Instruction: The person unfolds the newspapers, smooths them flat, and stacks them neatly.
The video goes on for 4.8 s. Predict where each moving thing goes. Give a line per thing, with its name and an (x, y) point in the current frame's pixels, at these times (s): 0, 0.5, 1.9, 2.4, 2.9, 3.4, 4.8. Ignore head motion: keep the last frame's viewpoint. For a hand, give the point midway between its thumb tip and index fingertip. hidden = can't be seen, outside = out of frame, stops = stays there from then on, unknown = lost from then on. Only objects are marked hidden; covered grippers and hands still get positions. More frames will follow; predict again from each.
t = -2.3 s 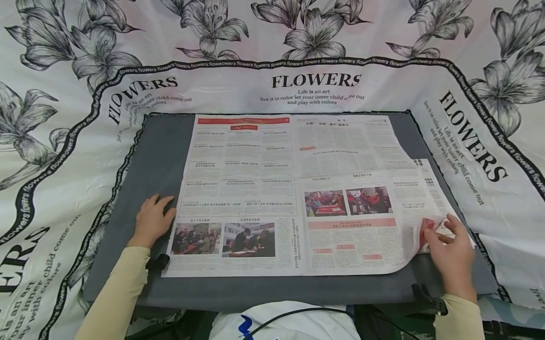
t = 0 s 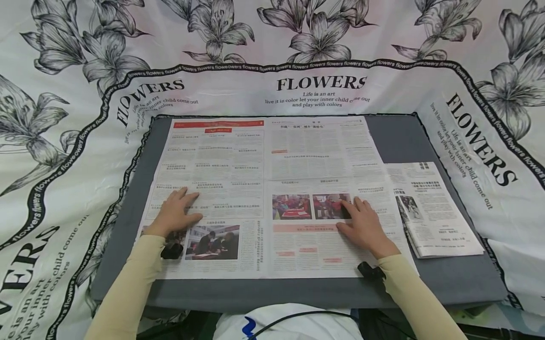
right hand: (343, 211) (341, 212) (340, 212) (328, 197) (285, 188) (292, 188) (355, 182)

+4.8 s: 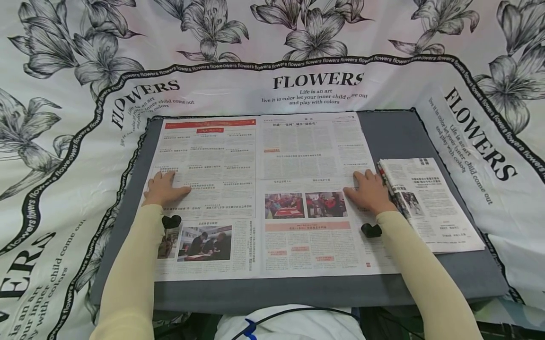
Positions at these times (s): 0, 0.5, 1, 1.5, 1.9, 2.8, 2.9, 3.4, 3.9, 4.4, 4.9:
folded newspaper with red calligraphy masthead: (427, 203) (427, 203) (427, 203) (429, 202) (431, 201) (433, 200) (433, 200) (418, 188) (343, 178) (314, 193) (307, 195)
right hand: (353, 180) (358, 184) (410, 184) (405, 202) (409, 201) (416, 198) (417, 198) (414, 181) (348, 174) (298, 192) (287, 195)

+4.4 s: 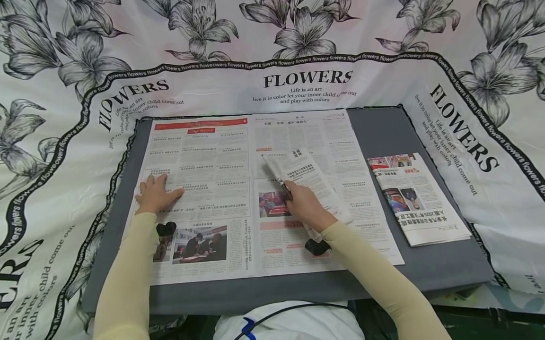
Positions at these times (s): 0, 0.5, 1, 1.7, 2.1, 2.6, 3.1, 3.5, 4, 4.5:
folded newspaper with red calligraphy masthead: (307, 191) (300, 192) (292, 194) (290, 194) (290, 194) (289, 195) (283, 196) (282, 197) (279, 194) (278, 193)
left hand: (180, 182) (180, 182) (180, 182) (180, 181) (220, 175) (306, 219) (309, 228) stops
right hand: (291, 190) (280, 193) (270, 194) (326, 181) (334, 189) (331, 195) (321, 205) (317, 205) (321, 207) (317, 211)

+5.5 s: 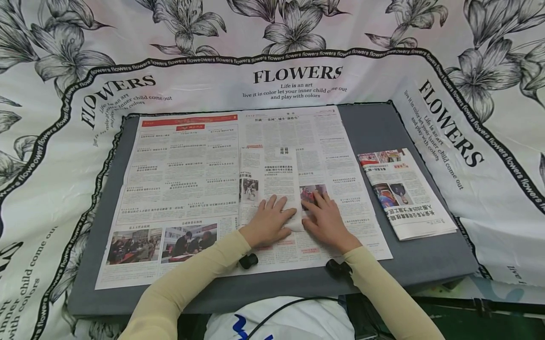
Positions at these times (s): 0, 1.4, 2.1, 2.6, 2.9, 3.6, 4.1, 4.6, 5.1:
left hand: (298, 219) (288, 201) (248, 179) (290, 219) (301, 222) (300, 216) (295, 206) (273, 185) (237, 177)

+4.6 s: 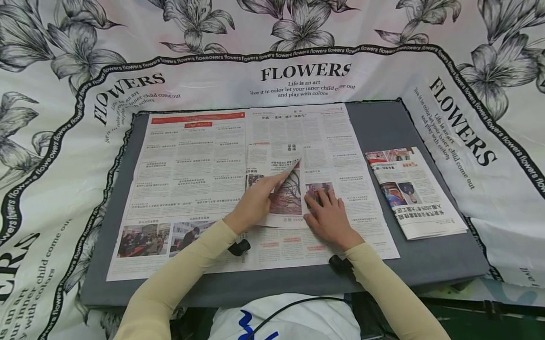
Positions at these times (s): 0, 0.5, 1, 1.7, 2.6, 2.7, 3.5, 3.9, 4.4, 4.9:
folded newspaper with red calligraphy masthead: (274, 184) (270, 185) (258, 177) (240, 178) (240, 181) (240, 181) (239, 181) (239, 182) (240, 182) (245, 185)
left hand: (280, 183) (244, 174) (224, 175) (192, 185) (168, 198) (170, 196) (256, 188) (257, 190) (258, 191) (259, 195)

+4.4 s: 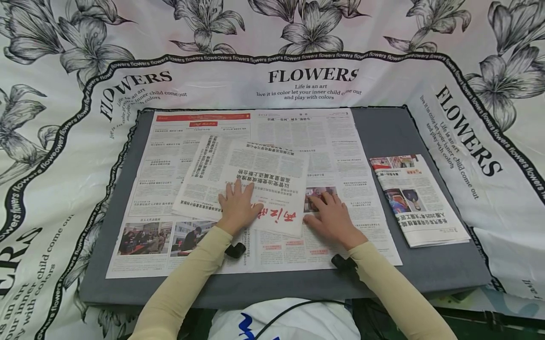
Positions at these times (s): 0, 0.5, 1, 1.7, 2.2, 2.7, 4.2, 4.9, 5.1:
folded newspaper with red calligraphy masthead: (244, 183) (249, 186) (250, 187) (255, 188) (265, 184) (269, 176) stops
left hand: (261, 193) (263, 197) (264, 200) (263, 205) (267, 193) (273, 184) (222, 197) stops
right hand: (311, 205) (318, 190) (306, 164) (307, 170) (312, 197) (312, 198) (267, 203) (232, 222) (232, 222)

